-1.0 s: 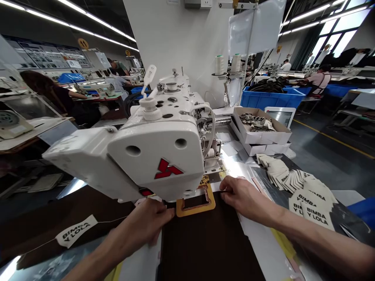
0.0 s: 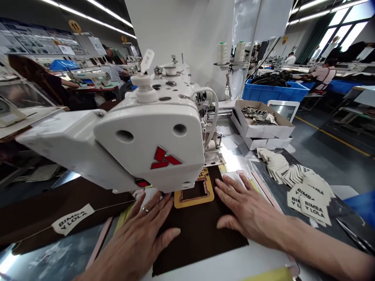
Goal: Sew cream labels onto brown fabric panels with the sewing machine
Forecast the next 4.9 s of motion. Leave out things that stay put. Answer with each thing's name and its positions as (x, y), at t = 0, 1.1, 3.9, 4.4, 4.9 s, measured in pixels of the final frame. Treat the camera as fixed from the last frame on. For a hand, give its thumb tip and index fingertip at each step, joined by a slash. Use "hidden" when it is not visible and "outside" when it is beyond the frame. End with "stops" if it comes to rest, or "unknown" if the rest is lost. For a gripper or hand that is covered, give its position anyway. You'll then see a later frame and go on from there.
brown fabric panel: (198, 220) (195, 212) (191, 206) (196, 206) (192, 207)
left hand: (174, 233)/(174, 197) (164, 274)/(168, 231) unknown
right hand: (216, 223)/(215, 188) (229, 248)/(223, 217) (234, 251)/(229, 215) (251, 217)/(236, 203) (240, 238)/(228, 224)

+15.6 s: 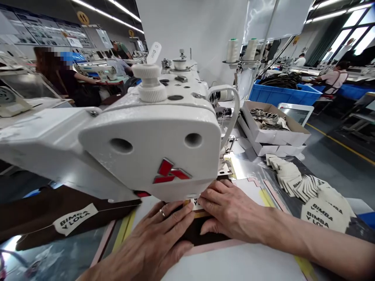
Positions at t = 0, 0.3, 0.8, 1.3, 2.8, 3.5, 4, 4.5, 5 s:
brown fabric panel: (198, 225) (195, 226) (197, 226) (199, 226) (193, 227) (193, 229) (189, 216) (187, 213) (191, 212)
cream BIMBA Y LOLA label: (197, 203) (196, 203) (197, 204) (197, 203) (198, 203) (198, 205) (196, 197) (196, 192) (200, 190)
left hand: (186, 239)/(195, 215) (179, 230)/(190, 213) (183, 234)/(193, 209) (187, 235)/(195, 210) (170, 238)/(180, 222) (169, 235)/(180, 224) (168, 230)/(177, 219) (167, 229)/(175, 218) (166, 236)/(175, 217)
right hand: (198, 235)/(197, 204) (198, 239)/(198, 205) (198, 244)/(198, 207) (204, 230)/(194, 205) (203, 225)/(194, 205) (202, 227)/(193, 207) (201, 211)/(194, 198) (202, 207)/(196, 196) (222, 216)/(213, 199)

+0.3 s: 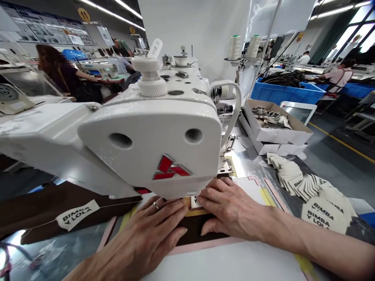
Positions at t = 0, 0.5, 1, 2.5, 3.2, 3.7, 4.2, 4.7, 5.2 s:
brown fabric panel: (195, 223) (197, 223) (198, 223) (193, 224) (193, 226) (189, 213) (187, 210) (191, 209) (188, 225)
cream BIMBA Y LOLA label: (196, 201) (197, 201) (196, 201) (198, 201) (198, 202) (196, 194) (196, 190) (200, 188) (182, 202)
left hand: (179, 227)/(190, 210) (183, 230)/(193, 206) (187, 232)/(195, 208) (170, 235)/(180, 219) (169, 232)/(180, 221) (168, 227)/(177, 216) (167, 226)/(175, 215) (166, 233)/(175, 214) (167, 237)/(176, 211)
right hand: (198, 236)/(198, 202) (198, 241)/(198, 205) (203, 227)/(194, 203) (202, 223)/(193, 203) (202, 225)/(193, 204) (201, 208)/(194, 196) (201, 204)/(196, 193) (222, 213)/(213, 197) (204, 235)/(197, 208)

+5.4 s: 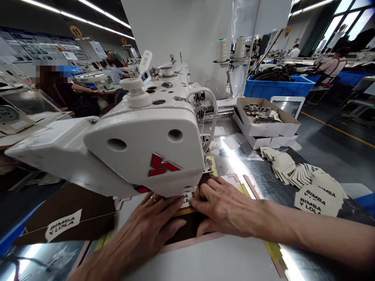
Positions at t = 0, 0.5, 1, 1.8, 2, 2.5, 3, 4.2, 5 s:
left hand: (179, 220)/(185, 200) (186, 216)/(193, 196) (180, 225)/(190, 202) (180, 231)/(195, 202) (178, 231)/(194, 200) (179, 226)/(194, 203) (178, 227)/(191, 204) (177, 225)/(191, 204) (177, 224)/(190, 204)
right hand: (194, 237)/(194, 204) (191, 234)/(197, 207) (192, 234)/(195, 206) (201, 206)/(200, 207) (199, 208)/(200, 208) (200, 218)/(201, 207) (242, 213)/(233, 204) (241, 203)/(234, 200) (239, 203)/(234, 200)

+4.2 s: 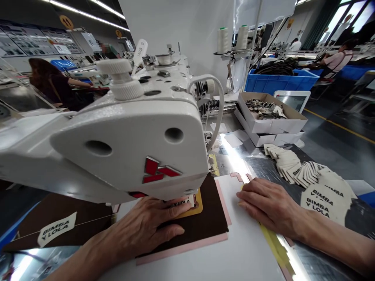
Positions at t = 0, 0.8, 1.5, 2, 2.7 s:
brown fabric panel: (187, 221) (188, 221) (187, 218) (186, 204) (186, 211)
cream BIMBA Y LOLA label: (180, 201) (181, 200) (181, 198) (183, 192) (185, 192)
left hand: (178, 227)/(192, 205) (178, 226)/(191, 204) (178, 222)/(190, 202) (177, 210)/(183, 194) (154, 225)/(163, 204)

